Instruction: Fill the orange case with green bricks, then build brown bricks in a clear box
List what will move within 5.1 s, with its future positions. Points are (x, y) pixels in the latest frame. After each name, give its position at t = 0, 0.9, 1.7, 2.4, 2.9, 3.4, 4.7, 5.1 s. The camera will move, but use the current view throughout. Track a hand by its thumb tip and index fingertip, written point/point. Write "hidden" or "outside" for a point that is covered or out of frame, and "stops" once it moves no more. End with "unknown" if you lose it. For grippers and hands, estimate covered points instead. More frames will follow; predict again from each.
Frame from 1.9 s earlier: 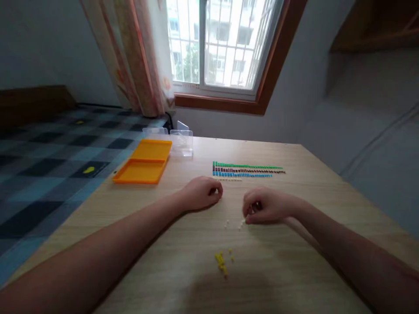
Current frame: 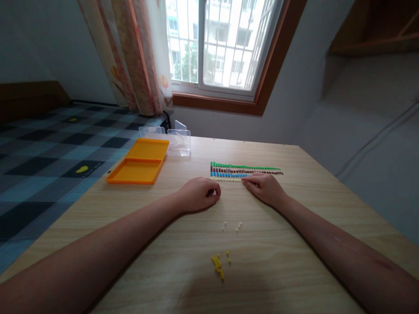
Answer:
small white brick: (240, 222) (240, 224) (248, 188) (244, 182) stops
small white brick: (240, 226) (240, 226) (240, 226) (240, 226) (240, 226) (240, 226) (242, 205) (246, 188)
right hand: (245, 182)/(241, 184) (243, 224)/(241, 228) (249, 189)/(248, 190) (247, 181)/(244, 185) (247, 181)/(244, 183) (248, 180)/(245, 182) (247, 205)/(244, 207) (250, 190)/(247, 193)

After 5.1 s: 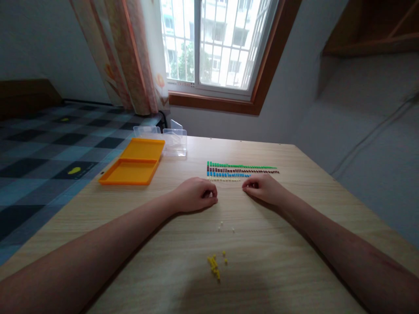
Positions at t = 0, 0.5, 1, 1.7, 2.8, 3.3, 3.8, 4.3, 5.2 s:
right hand: (246, 189)/(243, 192) (245, 181)/(242, 183) (245, 180)/(241, 182) (246, 179)/(242, 181) (247, 180)/(242, 182) (241, 186)/(236, 187) (226, 222)/(222, 226) (228, 223)/(224, 228) (230, 223)/(226, 226)

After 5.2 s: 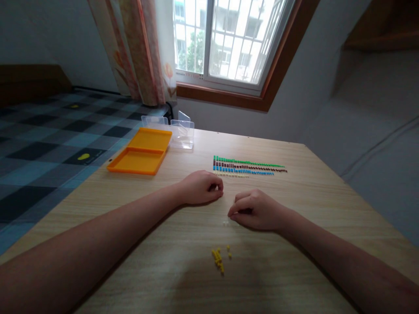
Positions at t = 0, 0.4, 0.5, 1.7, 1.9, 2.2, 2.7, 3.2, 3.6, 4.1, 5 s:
small white brick: (228, 220) (226, 222) (226, 223) (250, 176) stops
left hand: (219, 194)/(218, 196) (219, 194)/(218, 196) (219, 194)/(218, 196) (217, 194)/(218, 196) (217, 194)/(217, 196) (219, 195)/(217, 197) (221, 221)/(225, 220) (221, 225)/(226, 225) (220, 225)/(225, 224) stops
right hand: (234, 217)/(230, 221) (231, 225)/(227, 227) (231, 224)/(227, 228) (252, 176)/(249, 178) (252, 177)/(249, 178) (256, 176)/(251, 176) (258, 177)/(253, 179) (242, 224)/(239, 223) (242, 224)/(238, 227) (251, 223)/(246, 227) (253, 216)/(248, 219)

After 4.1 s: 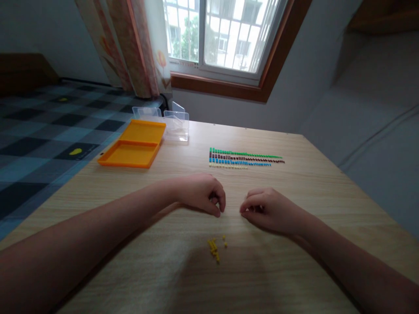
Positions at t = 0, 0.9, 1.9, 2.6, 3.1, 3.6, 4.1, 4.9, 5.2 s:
small white brick: (221, 214) (220, 212) (225, 206) (221, 203) (225, 203) (251, 171) (250, 168) stops
left hand: (217, 216)/(221, 213) (215, 215)/(221, 213) (218, 203)/(222, 209) (219, 202)/(218, 202) (230, 192)/(213, 198) (227, 193)/(215, 199) stops
right hand: (246, 213)/(242, 218) (248, 207)/(244, 210) (248, 208)/(245, 211) (243, 208)/(237, 209) (233, 212)/(226, 207) (256, 175)/(250, 173) stops

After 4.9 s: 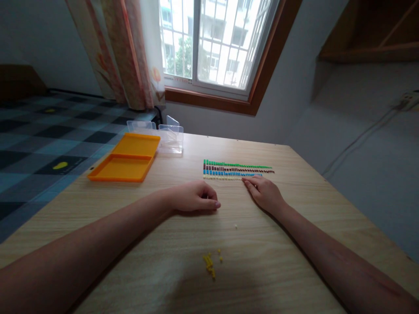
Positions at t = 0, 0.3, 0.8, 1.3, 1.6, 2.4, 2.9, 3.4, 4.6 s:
small white brick: (236, 227) (236, 227) (237, 227) (246, 200) (244, 182) stops
left hand: (221, 208)/(212, 213) (220, 208)/(211, 213) (220, 208)/(211, 213) (219, 208)/(211, 213) (221, 207)/(213, 212) (220, 208)/(213, 212) (220, 208)/(213, 212) (220, 208)/(212, 213) (209, 261)/(198, 236)
right hand: (246, 182)/(241, 182) (249, 183)/(242, 182) (253, 228)/(237, 232) (252, 201)/(246, 206) (249, 183)/(243, 183) (248, 182)/(243, 181) (247, 182)/(242, 179) (247, 183)/(243, 180) (228, 265)/(212, 268)

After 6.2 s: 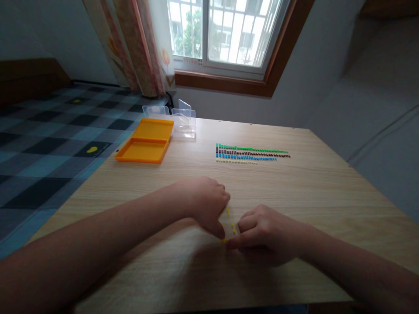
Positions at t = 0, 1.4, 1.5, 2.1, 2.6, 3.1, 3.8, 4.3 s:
small yellow brick: hidden (226, 200) (222, 194) (212, 173) (215, 169) (214, 167) stops
left hand: (224, 240)/(218, 211) (224, 199)/(216, 193) (220, 192)/(212, 186) (211, 175)/(210, 173) (212, 168)/(215, 172) (208, 167)/(213, 170) stops
right hand: (244, 250)/(230, 254) (253, 195)/(242, 198) stops

